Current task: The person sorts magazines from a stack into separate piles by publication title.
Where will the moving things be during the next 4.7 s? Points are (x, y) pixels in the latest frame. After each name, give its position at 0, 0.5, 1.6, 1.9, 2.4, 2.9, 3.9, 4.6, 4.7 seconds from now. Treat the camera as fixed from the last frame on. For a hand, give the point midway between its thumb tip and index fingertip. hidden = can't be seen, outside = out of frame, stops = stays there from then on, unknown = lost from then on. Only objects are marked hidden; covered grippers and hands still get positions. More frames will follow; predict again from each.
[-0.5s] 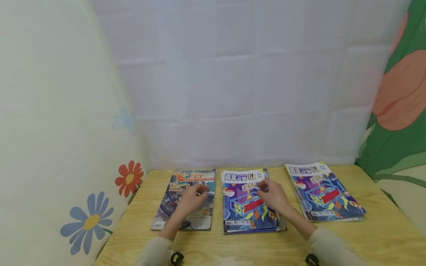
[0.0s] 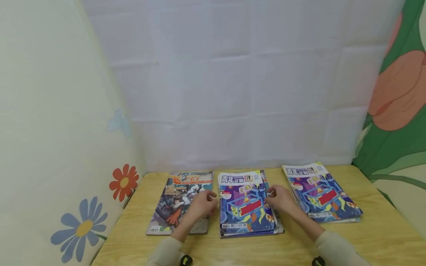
purple illustrated magazine: (245, 201) (245, 200) (248, 190) (252, 183) (275, 182) (309, 186) (318, 189) stops
left hand: (203, 198) (208, 198) (213, 185) (216, 181) (238, 179) (271, 184) (281, 188) (267, 185) (262, 185)
right hand: (253, 195) (252, 197) (255, 192) (260, 182) (286, 184) (319, 185) (326, 182) (305, 177) (299, 177)

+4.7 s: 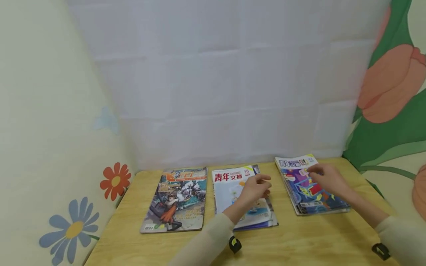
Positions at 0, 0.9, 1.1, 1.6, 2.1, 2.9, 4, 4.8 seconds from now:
white and light blue magazine with red title: (240, 196) (240, 196) (240, 196) (240, 196) (240, 196) (243, 195) (260, 173) (289, 176)
left hand: (256, 180) (214, 189) (207, 187) (203, 193) (203, 199) (208, 191) (221, 172) (250, 175)
right hand: (292, 171) (251, 189) (247, 190) (248, 195) (248, 196) (249, 195) (270, 176) (302, 184)

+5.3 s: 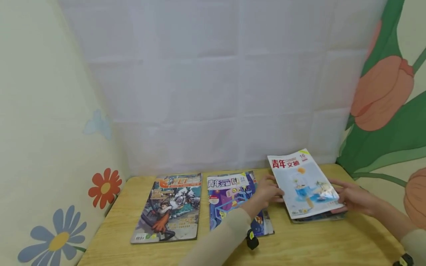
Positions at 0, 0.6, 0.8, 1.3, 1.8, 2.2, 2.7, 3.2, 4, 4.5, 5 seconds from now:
purple illustrated magazine: (234, 203) (234, 203) (234, 203) (234, 203) (234, 203) (234, 203) (234, 203) (235, 204) (236, 203) (237, 203) (237, 195)
left hand: (265, 186) (271, 187) (271, 187) (264, 183) (246, 188) (226, 190) (204, 191) (199, 192) (200, 194) (203, 191) (199, 183)
right hand: (316, 189) (320, 190) (320, 191) (317, 184) (284, 184) (260, 190) (248, 202) (245, 204) (245, 203) (244, 201) (242, 195)

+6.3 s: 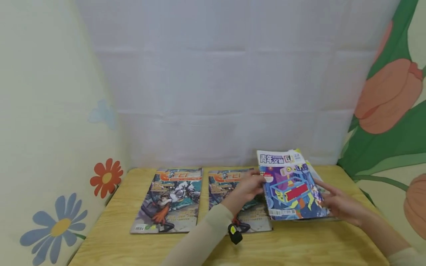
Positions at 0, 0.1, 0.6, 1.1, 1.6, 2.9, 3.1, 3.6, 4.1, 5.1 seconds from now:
purple illustrated magazine: (290, 185) (295, 186) (308, 185) stops
comic magazine with orange title: (236, 199) (236, 199) (236, 199) (236, 199) (236, 199) (236, 199) (238, 199) (240, 197) (240, 188) (198, 183)
left hand: (251, 175) (256, 176) (267, 175) (269, 179) (256, 174) (198, 186) (197, 186) (203, 192) (202, 182) (158, 179)
right hand: (301, 189) (306, 189) (316, 186) (316, 188) (309, 180) (250, 195) (250, 195) (250, 196) (248, 190) (210, 187)

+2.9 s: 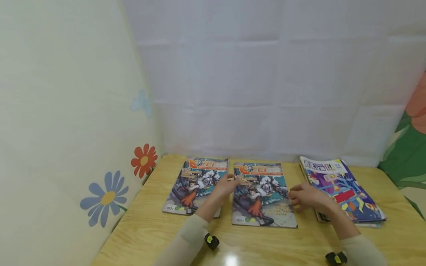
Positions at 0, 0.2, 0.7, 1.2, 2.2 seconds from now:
comic magazine with orange title: (262, 194) (262, 194) (264, 192) (265, 183) (223, 174)
left hand: (223, 176) (223, 177) (227, 183) (227, 173) (187, 167)
right hand: (274, 191) (274, 191) (274, 192) (273, 186) (235, 179)

